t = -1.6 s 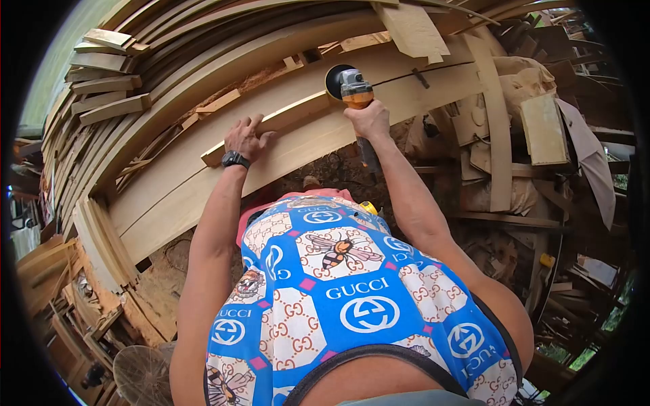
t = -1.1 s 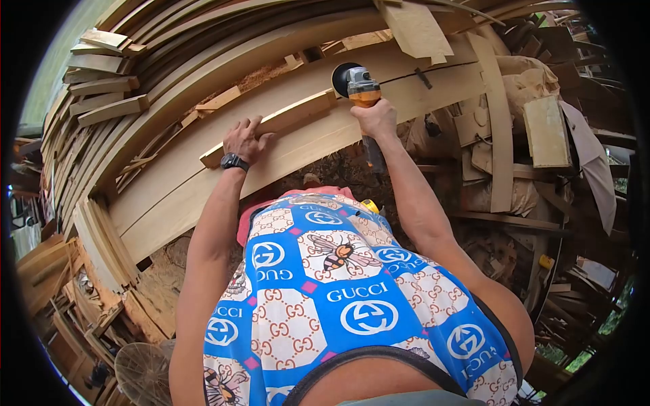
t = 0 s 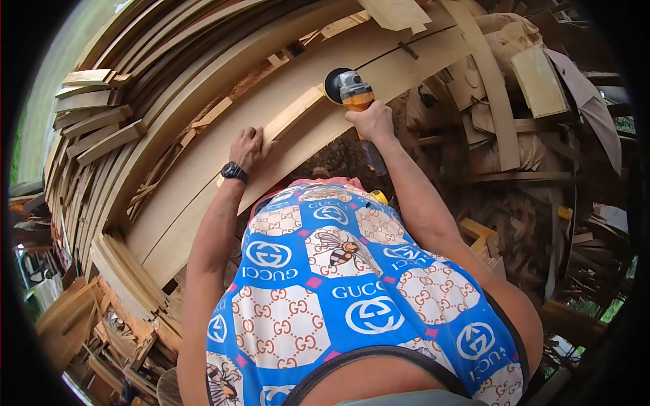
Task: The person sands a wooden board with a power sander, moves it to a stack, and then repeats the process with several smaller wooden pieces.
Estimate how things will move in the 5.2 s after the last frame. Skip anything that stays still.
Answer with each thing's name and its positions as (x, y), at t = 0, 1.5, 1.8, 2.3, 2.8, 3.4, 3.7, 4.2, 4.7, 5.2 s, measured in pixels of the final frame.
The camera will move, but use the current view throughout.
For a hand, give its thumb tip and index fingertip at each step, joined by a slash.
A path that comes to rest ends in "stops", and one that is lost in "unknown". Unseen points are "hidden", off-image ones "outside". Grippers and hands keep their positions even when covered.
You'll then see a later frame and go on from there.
orange and grey power sander: (360, 108) (361, 110) (369, 107) (351, 101) (347, 103) (349, 100) (364, 104) (354, 112) stops
short pale wooden slat: (272, 131) (270, 131) (266, 130) (262, 133) (256, 132) (256, 131) (259, 134) stops
right hand: (350, 111)/(365, 108) (352, 112)/(367, 110) (358, 108)/(375, 108) (340, 104)/(356, 103) (334, 106)/(351, 104) (337, 102)/(352, 100) (351, 104)/(369, 105) (343, 115)/(360, 115) stops

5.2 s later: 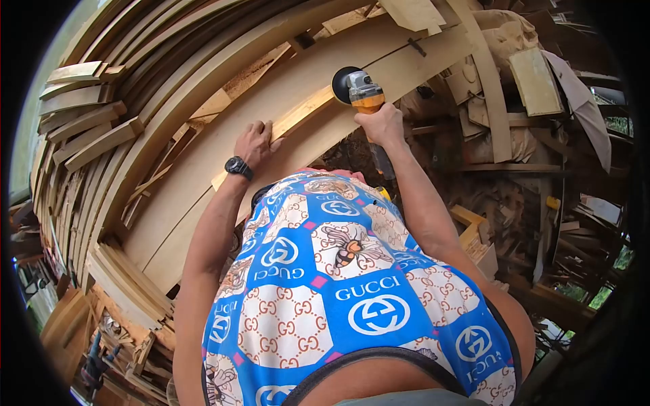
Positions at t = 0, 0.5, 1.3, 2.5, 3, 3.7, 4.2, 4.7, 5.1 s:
orange and grey power sander: (371, 110) (369, 111) (392, 133) (352, 127) (369, 102) (305, 144) (263, 179) (270, 172) (343, 127)
short pale wooden slat: (274, 130) (274, 130) (257, 143) (281, 128) (283, 125) (275, 134) stops
left hand: (281, 136)/(270, 120) (280, 137)/(270, 119) (245, 139)/(250, 139) (248, 168)/(233, 153) (245, 170)/(230, 155) (214, 200)/(195, 191) (196, 247)/(186, 243) (211, 233)/(204, 227) (232, 177)/(219, 167)
right hand: (360, 112)/(374, 111) (359, 113)/(373, 110) (381, 131)/(381, 131) (344, 133)/(357, 128) (359, 107)/(370, 103) (297, 154)/(307, 141) (256, 193)/(265, 176) (263, 186)/(274, 171) (331, 134)/(345, 126)

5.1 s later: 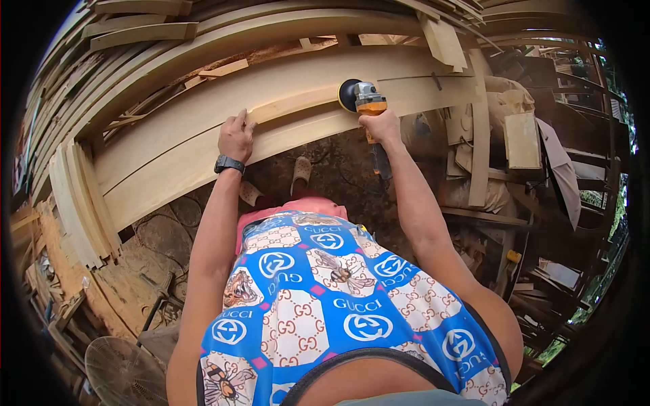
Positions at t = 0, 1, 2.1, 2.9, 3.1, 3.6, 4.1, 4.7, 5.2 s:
orange and grey power sander: (373, 115) (295, 121) (411, 113) (398, 109) (398, 109) (401, 108) (399, 105) (391, 102) (393, 103)
short pale wooden slat: (309, 99) (310, 100) (327, 97) (319, 96) (318, 95) (320, 95) (317, 100) (311, 97) (312, 95)
left hand: (253, 122)/(246, 108) (211, 131)/(203, 123) (305, 102)/(305, 88) (297, 102)/(299, 89) (297, 102)/(300, 89) (299, 102)/(300, 90) (306, 107)/(284, 100) stops
right hand: (362, 116)/(373, 116) (290, 130)/(303, 123) (405, 110)/(412, 113) (392, 107)/(399, 111) (391, 107)/(399, 111) (395, 107)/(401, 111) (393, 103)/(399, 108) (384, 100)/(392, 104) (385, 100)/(394, 104)

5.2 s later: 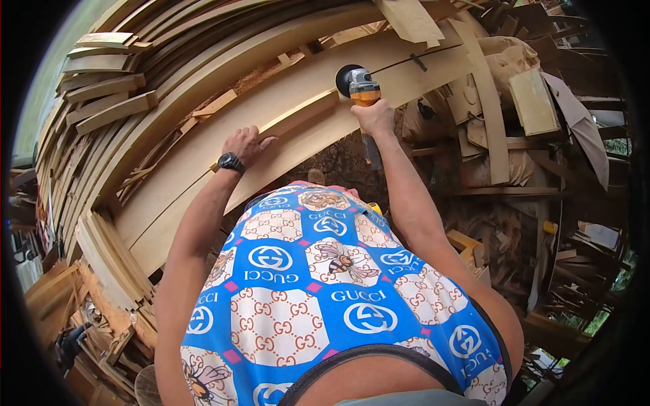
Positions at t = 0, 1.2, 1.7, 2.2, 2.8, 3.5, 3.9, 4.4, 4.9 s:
orange and grey power sander: (367, 105) (290, 152) (252, 169) (285, 152) (366, 113) (398, 108) (391, 107) (379, 112) (375, 113)
short pale wooden slat: (274, 126) (274, 127) (255, 140) (264, 133) (275, 125) (288, 118) (295, 123) (291, 122) (288, 123)
left hand: (273, 137)/(253, 135) (224, 156)/(224, 149) (227, 159)/(227, 153) (224, 158)/(225, 153) (223, 161)/(223, 153) (291, 121)/(278, 99) (290, 131)/(285, 110) (283, 127)/(282, 110) (284, 128)/(283, 110)
right hand: (356, 105)/(369, 105) (282, 164)/(292, 152) (246, 180)/(257, 165) (276, 163)/(288, 151) (356, 119)/(369, 115) (388, 107)/(395, 108) (384, 108)/(393, 109) (372, 114)/(383, 112) (368, 115)/(379, 111)

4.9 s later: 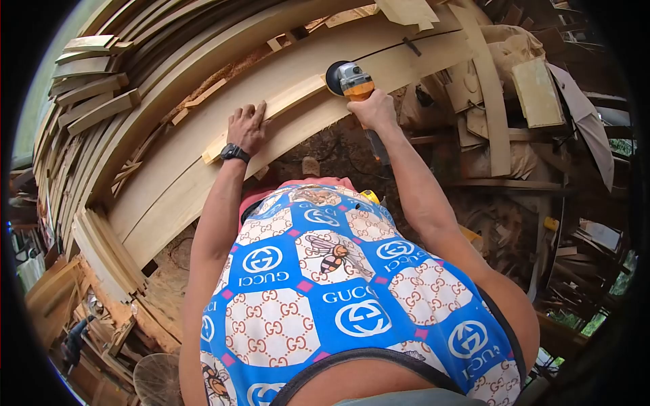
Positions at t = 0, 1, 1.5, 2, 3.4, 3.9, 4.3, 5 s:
orange and grey power sander: (362, 99) (373, 96) (353, 86) (346, 81) (364, 90) (366, 100) (355, 102) (319, 56)
short pale wooden slat: (267, 113) (265, 114) (260, 106) (257, 104) (260, 116) (244, 120) stops
left hand: (267, 118)/(265, 99) (263, 116)/(260, 111) (269, 113)/(252, 106) (267, 115)/(251, 108) (260, 121)/(254, 107) (347, 167)/(358, 122) (345, 139)/(341, 113) (331, 82)/(307, 80)
right hand: (353, 102)/(367, 98) (363, 95)/(380, 96) (344, 87)/(358, 87) (338, 85)/(352, 83) (353, 85)/(358, 87) (366, 87)/(360, 83) (359, 85)/(348, 84) (351, 159)/(352, 164)

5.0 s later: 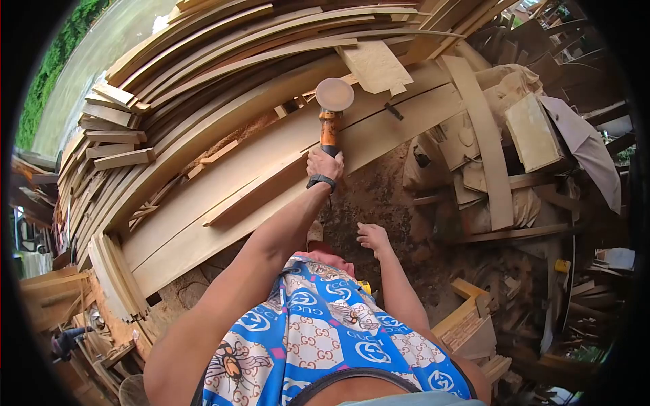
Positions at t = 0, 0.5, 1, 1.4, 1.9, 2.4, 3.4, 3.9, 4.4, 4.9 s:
short pale wooden slat: (262, 187) (262, 187) (251, 192) (247, 199) (119, 257) (109, 281) (116, 280) stops
left hand: (340, 151)/(318, 149) (341, 178)/(318, 163) (269, 188)/(258, 173) (242, 208)/(236, 202) (140, 278)/(131, 283) (119, 289)/(108, 293) (131, 304)/(121, 307) (128, 310)/(130, 311) (141, 309)/(143, 308) (158, 311)/(158, 310)
right hand: (359, 223)/(360, 227) (362, 294)/(369, 292) (381, 208)/(387, 222) (356, 229)/(359, 231) (313, 254)/(319, 256) (259, 259)/(270, 256) (125, 256)/(132, 252) (79, 274)/(69, 262) (75, 275)/(70, 257) (89, 302)/(81, 274)

